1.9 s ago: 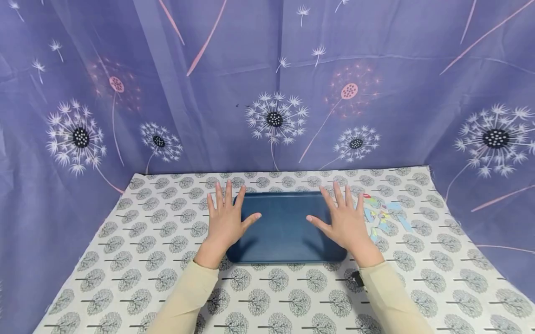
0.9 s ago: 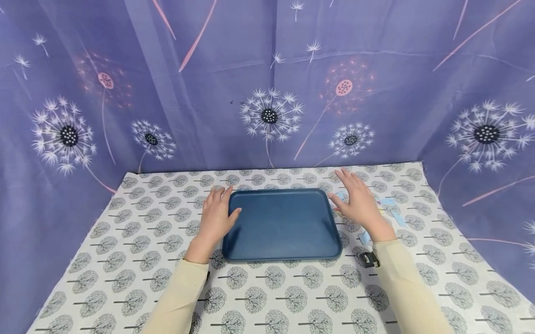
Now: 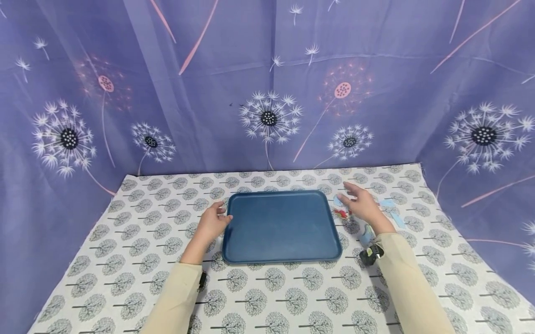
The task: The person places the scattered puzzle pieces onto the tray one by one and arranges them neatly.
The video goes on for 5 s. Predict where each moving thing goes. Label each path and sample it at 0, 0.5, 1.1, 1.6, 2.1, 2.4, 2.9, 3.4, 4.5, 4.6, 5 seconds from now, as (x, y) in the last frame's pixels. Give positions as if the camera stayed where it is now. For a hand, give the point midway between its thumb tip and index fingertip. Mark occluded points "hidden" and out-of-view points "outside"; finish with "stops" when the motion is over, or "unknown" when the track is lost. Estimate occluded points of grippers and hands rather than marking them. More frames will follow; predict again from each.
light blue puzzle piece: (339, 200) (339, 200) (339, 197) (339, 197) (339, 195) (333, 190) (316, 187) (294, 189) (244, 201) (241, 202) (237, 206)
right hand: (344, 189) (344, 192) (342, 196) (344, 195) (346, 191) (341, 185) (322, 182) (301, 184) (248, 197) (246, 199) (241, 203)

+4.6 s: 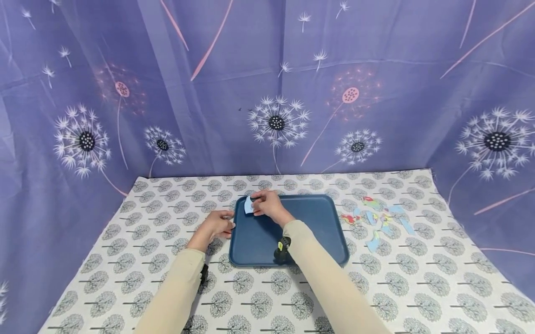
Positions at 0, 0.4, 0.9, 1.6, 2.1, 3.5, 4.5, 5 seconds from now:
right hand: (253, 202) (249, 206) (248, 208) (251, 202) (265, 192) (349, 202) (351, 217) (352, 216)

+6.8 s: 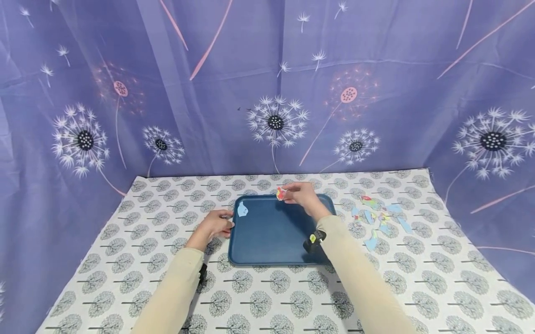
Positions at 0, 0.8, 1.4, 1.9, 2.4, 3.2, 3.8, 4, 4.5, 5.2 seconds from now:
red and yellow puzzle piece: (282, 194) (253, 203) stops
right hand: (286, 192) (258, 201) (258, 204) (260, 199) (281, 189) (348, 187) (373, 196) (373, 199) (373, 201) (372, 194)

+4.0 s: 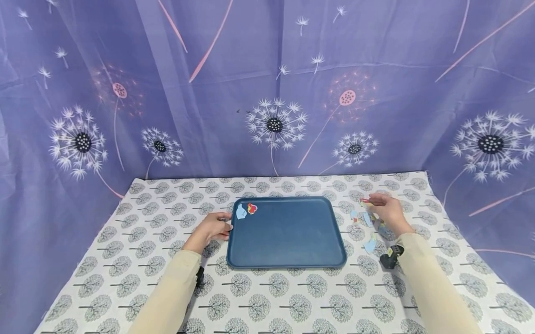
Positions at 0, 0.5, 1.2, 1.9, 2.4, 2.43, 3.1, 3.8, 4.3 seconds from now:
green and red puzzle piece: (367, 202) (368, 202) (363, 199) (325, 187) (295, 191) (292, 192) (263, 205) (264, 209) (264, 209)
right hand: (372, 202) (372, 203) (370, 196) (332, 185) (301, 188) (299, 189) (269, 203) (269, 207) (278, 199)

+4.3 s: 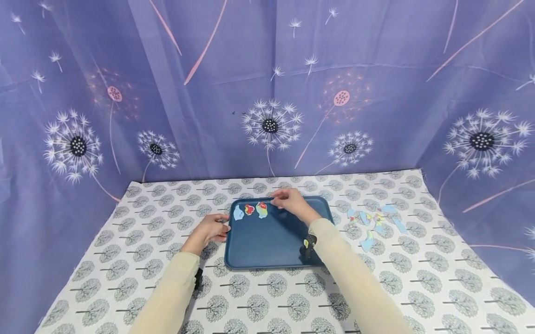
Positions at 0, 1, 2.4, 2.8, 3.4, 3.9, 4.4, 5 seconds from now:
long blue and white puzzle piece: (351, 216) (351, 216) (350, 217) (350, 212) (321, 203) (298, 202) (280, 205) (274, 210)
right hand: (275, 199) (348, 201) (354, 213) (352, 207) (325, 198) (303, 198) (285, 200) (278, 205)

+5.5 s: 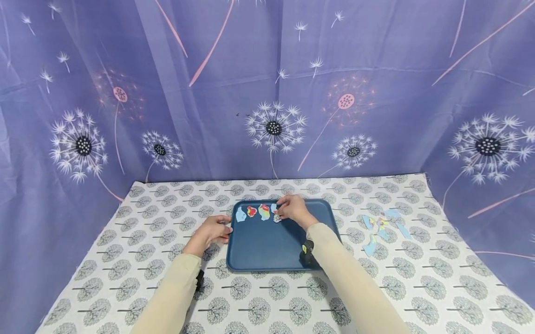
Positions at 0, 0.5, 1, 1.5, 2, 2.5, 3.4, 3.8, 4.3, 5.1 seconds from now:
blue puzzle piece with yellow tip: (367, 222) (367, 222) (367, 222) (367, 222) (367, 222) (367, 222) (367, 221) (366, 219) (364, 217) (341, 200)
right hand: (279, 209) (282, 206) (297, 199) (329, 197) (356, 203) (372, 211) (370, 217) (370, 214) (369, 210) (348, 197)

